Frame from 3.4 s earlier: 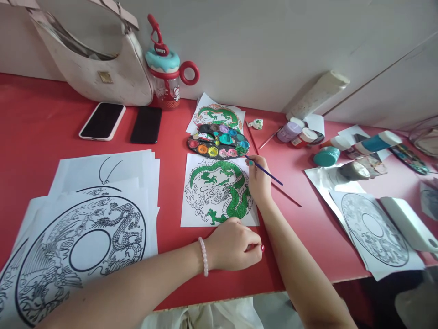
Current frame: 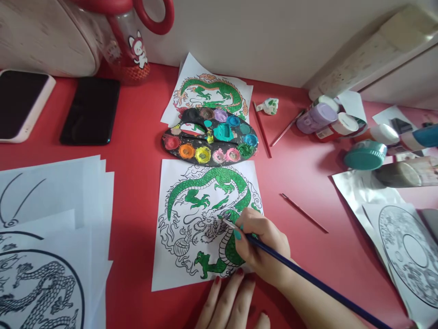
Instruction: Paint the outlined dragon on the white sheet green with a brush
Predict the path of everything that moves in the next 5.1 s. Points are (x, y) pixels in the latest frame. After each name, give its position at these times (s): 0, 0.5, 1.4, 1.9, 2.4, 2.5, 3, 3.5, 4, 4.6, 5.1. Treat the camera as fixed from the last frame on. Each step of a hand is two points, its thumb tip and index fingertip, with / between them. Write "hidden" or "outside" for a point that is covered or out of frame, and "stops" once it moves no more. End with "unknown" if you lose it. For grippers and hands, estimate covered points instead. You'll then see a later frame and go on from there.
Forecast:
long dark blue paintbrush: (302, 273) (277, 260) (274, 257) (277, 257) (282, 257) (283, 256) (299, 263) (344, 288) (325, 292) (300, 269) (298, 272)
right hand: (236, 229)/(241, 237) (236, 229)/(236, 237) (236, 227)/(241, 241) (235, 226)/(247, 246) (233, 224)/(246, 243) (235, 224)/(248, 243) (235, 223)/(240, 231) (238, 225)/(245, 236) (235, 232)/(240, 243) (235, 226)/(240, 236) (235, 227)/(240, 236)

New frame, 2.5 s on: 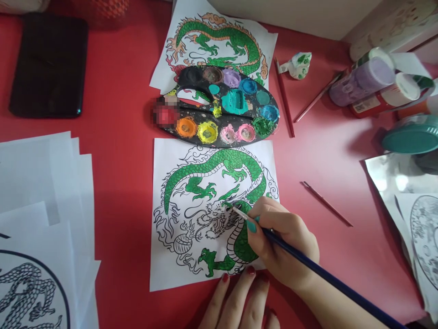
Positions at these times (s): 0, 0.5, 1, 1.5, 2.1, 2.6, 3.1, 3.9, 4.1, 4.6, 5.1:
long dark blue paintbrush: (319, 271) (348, 287) (418, 327) outside (349, 295) (346, 298) (354, 315) (357, 311) (354, 309) (352, 298) (350, 286)
left hand: (262, 312)/(266, 298) (265, 312)/(257, 277) outside/(155, 305) (175, 252)/(168, 182) (172, 243)/(174, 186) stops
right hand: (248, 221)/(266, 246) (249, 220)/(258, 233) (253, 223)/(263, 239) (249, 231)/(258, 250) (249, 223)/(258, 240) (249, 225)/(257, 240) (249, 227)/(257, 246) (249, 224)/(255, 242) (250, 226)/(256, 242) (252, 223)/(258, 236) (253, 221)/(263, 235)

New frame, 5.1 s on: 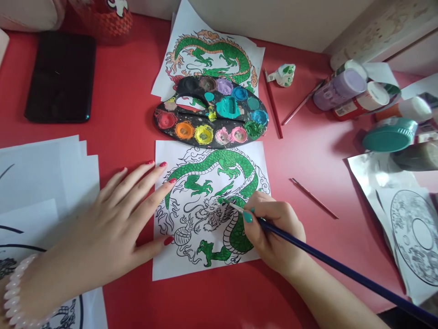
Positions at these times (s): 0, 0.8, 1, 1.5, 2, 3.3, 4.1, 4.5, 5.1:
long dark blue paintbrush: (323, 259) (320, 255) (321, 257) (317, 257) (314, 257) (345, 219) (362, 152) (368, 152) (340, 241)
right hand: (245, 212)/(253, 223) (244, 211)/(254, 224) (244, 211)/(253, 222) (240, 210)/(253, 227) (240, 213)/(251, 226) (270, 189)/(282, 195) (272, 133)/(283, 136) (272, 131)/(283, 136) (260, 205)/(274, 213)

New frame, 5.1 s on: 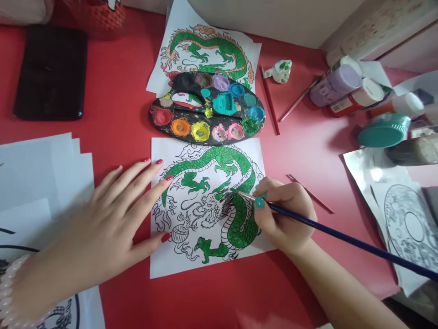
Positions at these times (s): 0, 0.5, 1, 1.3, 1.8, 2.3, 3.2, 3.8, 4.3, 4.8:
long dark blue paintbrush: (335, 234) (320, 233) (318, 233) (317, 231) (315, 234) (317, 232) (318, 226) (314, 237) (318, 228) (318, 228)
right hand: (257, 201)/(271, 208) (253, 202)/(265, 210) (253, 202)/(266, 210) (255, 200)/(267, 207) (251, 200)/(265, 213) (252, 199)/(266, 212) (255, 196)/(271, 211) (252, 199)/(265, 218) (255, 195)/(271, 214) (255, 196)/(270, 215)

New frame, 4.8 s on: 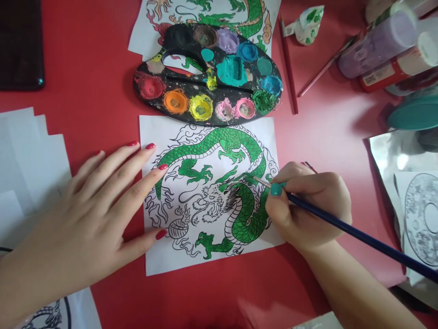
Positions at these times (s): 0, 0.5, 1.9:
long dark blue paintbrush: (354, 231) (353, 232) (358, 256)

